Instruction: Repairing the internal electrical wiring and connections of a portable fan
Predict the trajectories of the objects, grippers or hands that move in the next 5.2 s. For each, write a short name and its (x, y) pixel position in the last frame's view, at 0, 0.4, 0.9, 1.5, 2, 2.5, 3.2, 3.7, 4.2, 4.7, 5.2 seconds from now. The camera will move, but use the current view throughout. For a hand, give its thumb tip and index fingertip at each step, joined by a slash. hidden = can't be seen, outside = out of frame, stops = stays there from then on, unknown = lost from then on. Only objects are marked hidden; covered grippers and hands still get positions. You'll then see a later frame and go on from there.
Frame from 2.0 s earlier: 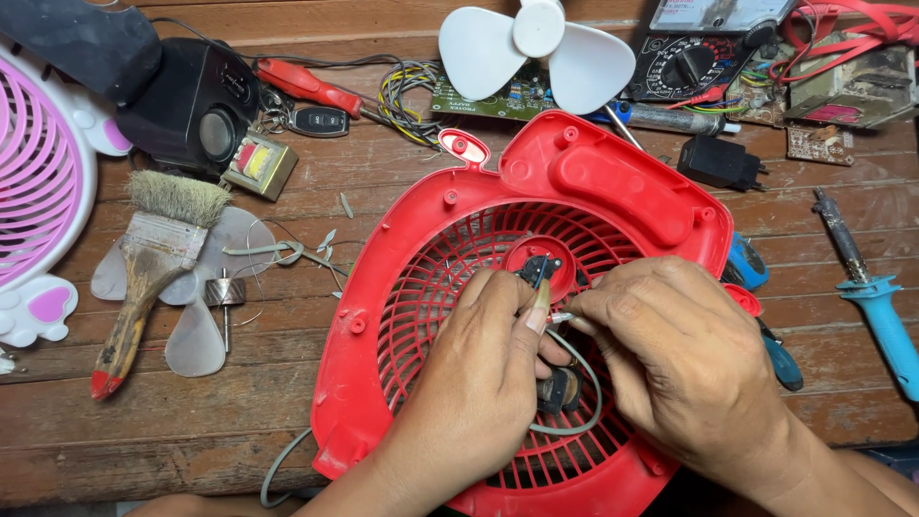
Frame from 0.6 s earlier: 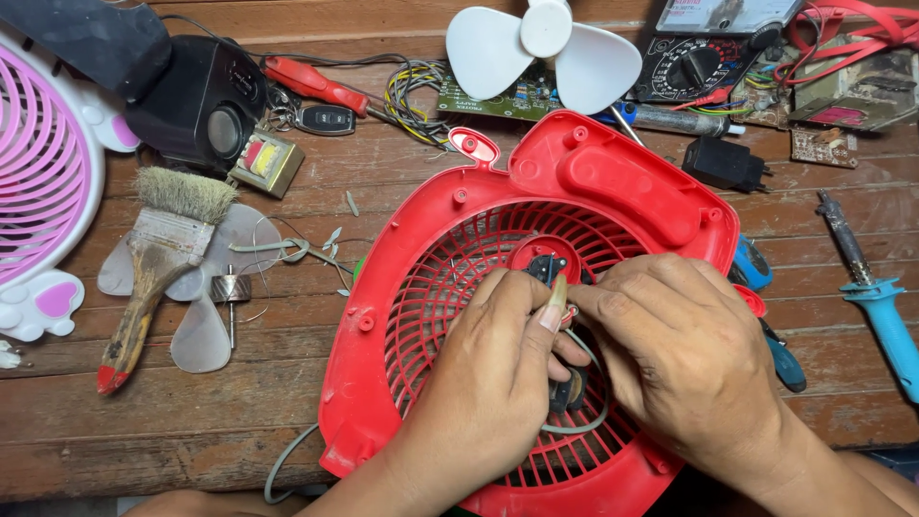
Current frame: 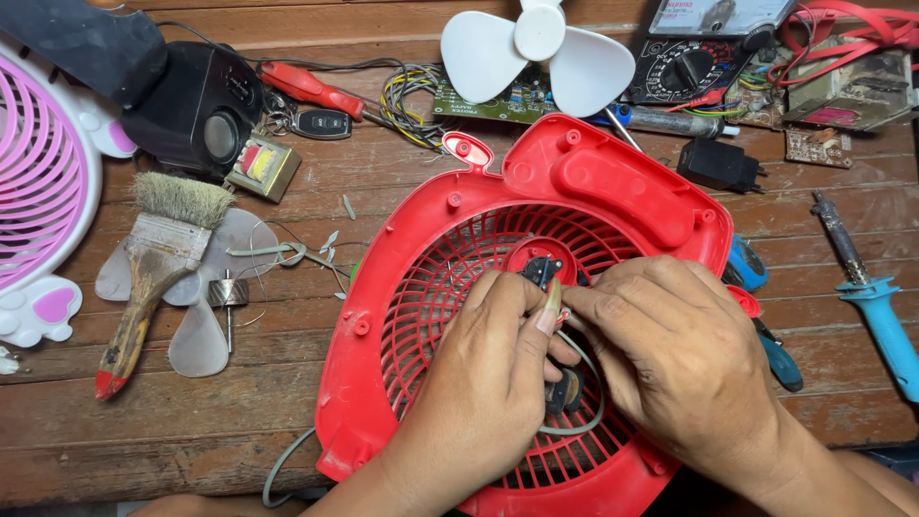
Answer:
small white wire cap: (567, 312) (565, 317) (563, 321) (567, 317) (562, 318) (566, 317) (568, 323) (586, 309) (559, 305) (534, 301) (510, 297)
left hand: (548, 308)/(552, 330) (544, 307)/(550, 327) (539, 311)/(545, 330) (535, 310)/(546, 325) (533, 307)/(540, 324) (534, 307)/(543, 328) (543, 311)/(549, 324) (529, 299)/(535, 319) (584, 363)/(582, 354) (555, 313)/(558, 294) (499, 282)/(506, 283)
right hand: (576, 310)/(561, 294) (575, 315)/(567, 304) (585, 320)/(569, 321) (582, 318)/(575, 314) (579, 320)/(563, 313) (572, 316)/(567, 302) (564, 328)/(567, 315) (598, 305)/(581, 301) (629, 380)/(608, 368) (797, 303)/(817, 299) (745, 311)/(761, 307)

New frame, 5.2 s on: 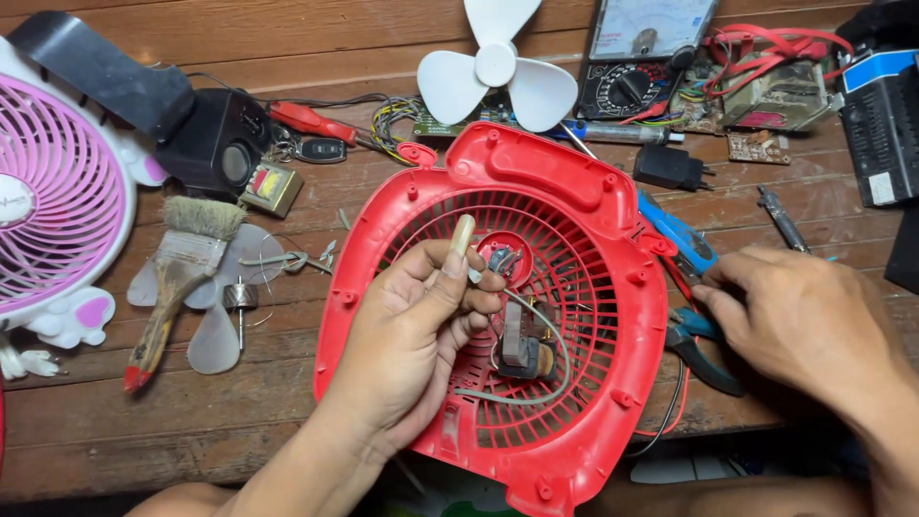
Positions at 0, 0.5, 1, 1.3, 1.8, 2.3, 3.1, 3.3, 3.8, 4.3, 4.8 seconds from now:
small white wire cap: (475, 276) (481, 299) (481, 301) (484, 302) (498, 310) (522, 334) (519, 337) (514, 316) (502, 328) hidden hidden
thin metal screwdriver: hidden (576, 328) (531, 336) (529, 333) (554, 332) (581, 351) (561, 362) (544, 334) (560, 353) (568, 340) (556, 357)
left hand: (463, 262)/(472, 265) (472, 280)/(477, 290) (471, 278)/(483, 292) (475, 277)/(489, 294) (487, 287)/(501, 307) (518, 311)/(488, 353) (510, 308)/(497, 358) (504, 289)/(481, 342) (492, 299)/(480, 345) (505, 307)/(508, 324) (514, 324)/(478, 361)
right hand: (703, 294)/(719, 290) (613, 354)/(606, 325) (552, 362)/(546, 328) (539, 352)/(543, 324) (567, 355)/(559, 333) (593, 370)/(575, 341) (571, 371)/(559, 341) (579, 370)/(553, 324) (584, 365)/(557, 359) (594, 351)/(570, 346) (576, 372)/(546, 343)

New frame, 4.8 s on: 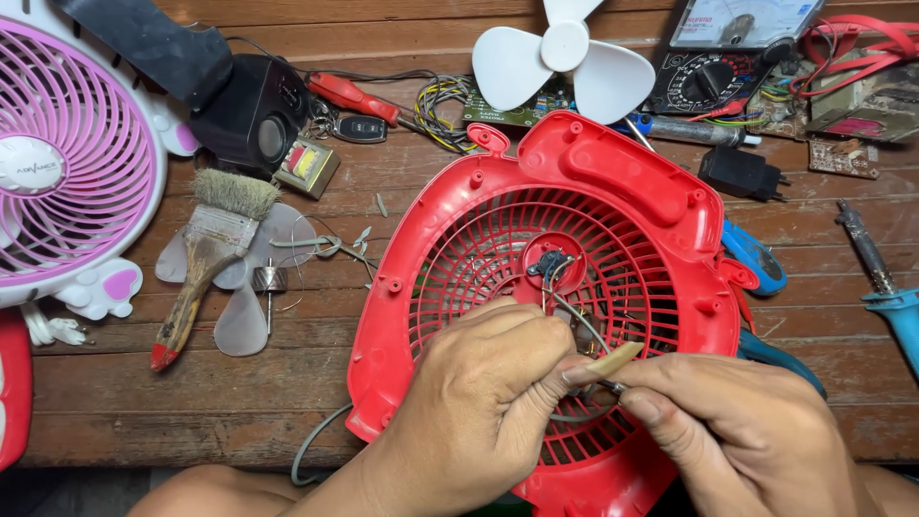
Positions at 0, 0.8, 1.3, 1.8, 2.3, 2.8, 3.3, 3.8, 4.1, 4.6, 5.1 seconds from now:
small white wire cap: hidden (537, 328) (547, 337) (555, 343) (545, 337) (536, 332) (538, 335) (543, 340) (544, 340) (548, 346) (549, 334)
thin metal screwdriver: (615, 386) (616, 371) (606, 369) (596, 368) (593, 366) (602, 368) (589, 377) (585, 370) (583, 369) (585, 364) (594, 356)
left hand: (583, 355)/(536, 392) (526, 298)/(549, 342) (544, 306)/(557, 342) (557, 316)/(562, 349) (565, 323)/(563, 353) (536, 300)/(544, 338) (537, 304)/(546, 342) (544, 309)/(550, 343) (546, 312)/(550, 344) (539, 318)/(530, 354) (533, 308)/(526, 353)
right hand: (638, 407)/(603, 369) (634, 389)/(630, 356) (636, 387)/(624, 355) (632, 401)/(613, 362) (631, 406)/(610, 360) (638, 401)/(621, 375) (606, 412)/(601, 385) (609, 408)/(597, 382) (607, 414)/(594, 381) (602, 395)/(597, 361) (613, 380)/(593, 348)

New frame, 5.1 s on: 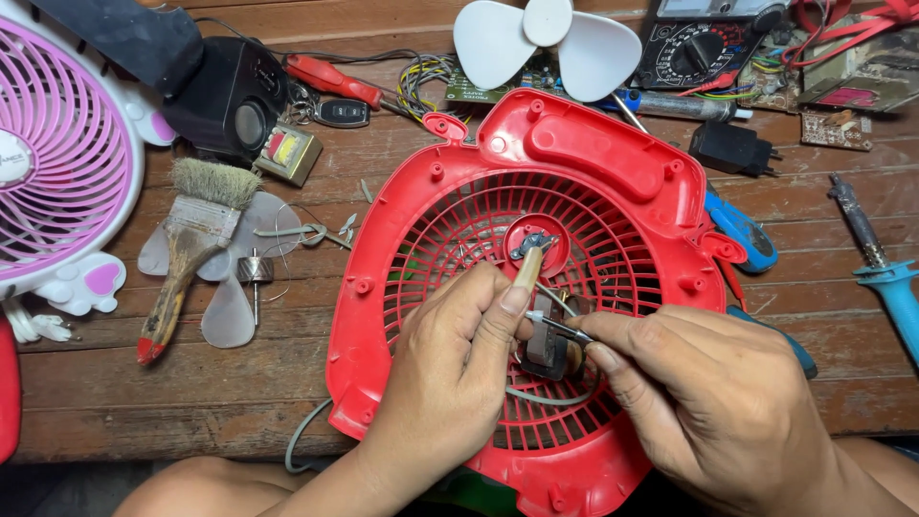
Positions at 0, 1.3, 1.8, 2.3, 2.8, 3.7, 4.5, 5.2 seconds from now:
small white wire cap: (534, 316) (530, 326) (531, 327) (519, 331) (509, 325) (523, 336) (557, 301) (551, 320)
thin metal screwdriver: (580, 336) (565, 347) (564, 347) (541, 346) (534, 344) (578, 354) (607, 319) (598, 353)
left hand: (517, 290)/(512, 335) (532, 293)/(528, 338) (528, 301)/(522, 341) (489, 328)/(499, 344) (481, 334)/(493, 335) (517, 310)/(501, 349) (537, 300)/(552, 307) (541, 322)/(507, 351)
right hand: (599, 360)/(579, 328) (598, 391)/(572, 355) (600, 398)/(577, 350) (580, 417)/(554, 347) (547, 377)/(545, 344) (597, 379)/(580, 350) (630, 341)/(625, 318) (618, 364)/(603, 341)

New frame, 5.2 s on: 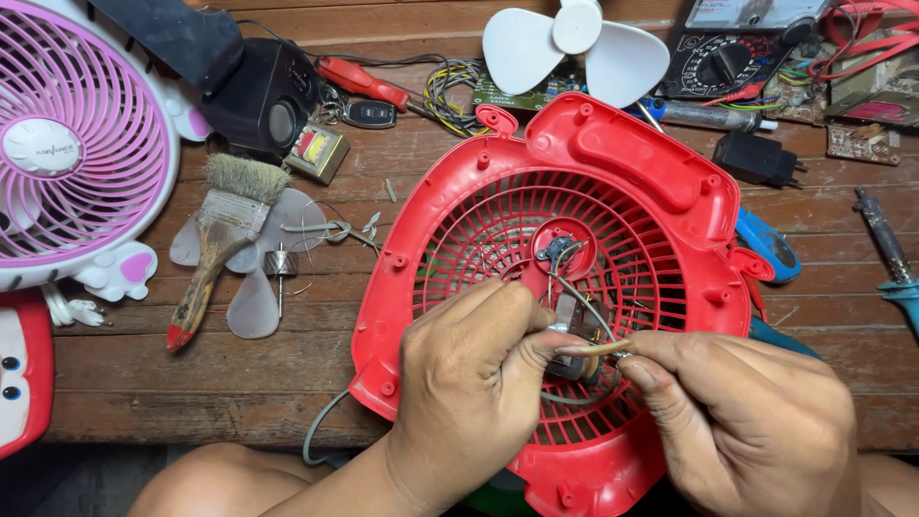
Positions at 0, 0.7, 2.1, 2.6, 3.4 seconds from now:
small white wire cap: (575, 322) (569, 342) (528, 306) (535, 315) (539, 316)
thin metal screwdriver: (620, 356) (625, 359) (652, 333) (625, 345) hidden
left hand: (565, 323)/(531, 350) (573, 309)/(551, 356) (521, 279)/(533, 310) (536, 282)/(544, 315) (538, 283)/(548, 310)
right hand: (641, 367)/(625, 344) (649, 384)/(632, 355) (670, 361)/(661, 319) (639, 372)/(637, 333) (782, 280)/(813, 274)

